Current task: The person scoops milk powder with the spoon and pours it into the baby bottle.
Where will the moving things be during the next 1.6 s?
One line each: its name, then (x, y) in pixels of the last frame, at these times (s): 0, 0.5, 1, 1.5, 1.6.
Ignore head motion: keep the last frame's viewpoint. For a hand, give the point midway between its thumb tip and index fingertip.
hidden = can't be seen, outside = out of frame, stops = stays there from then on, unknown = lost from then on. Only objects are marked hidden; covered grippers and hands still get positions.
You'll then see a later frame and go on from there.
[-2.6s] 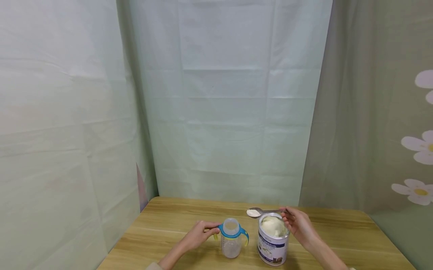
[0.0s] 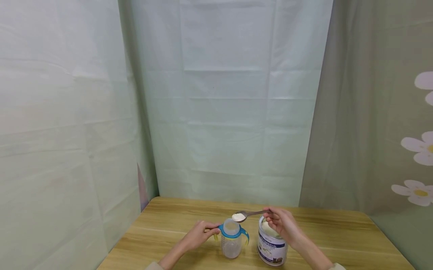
metal spoon: (251, 214) (248, 215) (245, 216) (242, 217) (242, 218)
right hand: (259, 210) (254, 209) (250, 208) (243, 211) (242, 212)

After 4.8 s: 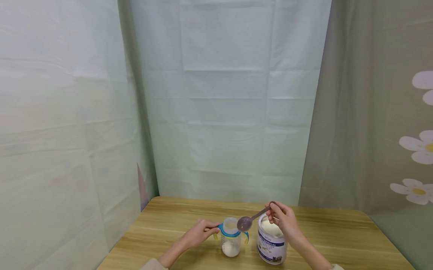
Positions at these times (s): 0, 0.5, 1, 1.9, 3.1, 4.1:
metal spoon: (255, 217) (260, 217) (265, 217) (276, 214) (282, 215) (286, 216)
right hand: (261, 206) (266, 206) (271, 207) (283, 205) (285, 204) (286, 207)

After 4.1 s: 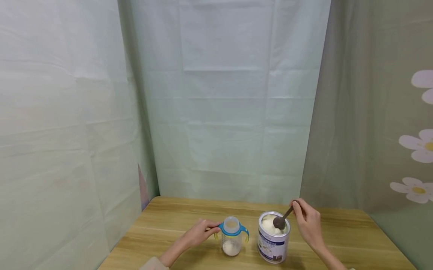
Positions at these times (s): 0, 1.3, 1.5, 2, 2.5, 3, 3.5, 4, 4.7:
metal spoon: (286, 214) (279, 223) (279, 224) (281, 222) (283, 220) (285, 219) (285, 218) stops
right hand: (286, 206) (279, 213) (280, 212) (285, 214) (290, 214) (292, 217) (293, 216) (292, 214) (291, 213)

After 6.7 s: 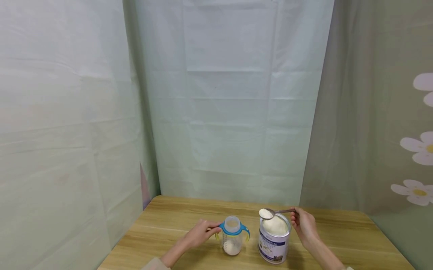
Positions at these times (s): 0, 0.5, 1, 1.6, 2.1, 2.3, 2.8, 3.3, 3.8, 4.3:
metal spoon: (278, 212) (276, 211) (274, 210) (272, 209) (269, 209) (267, 210) (265, 210) (263, 210) (260, 211) (256, 211)
right hand: (287, 210) (285, 209) (283, 207) (280, 207) (277, 207) (275, 207) (273, 208) (271, 207) (268, 208) (265, 208)

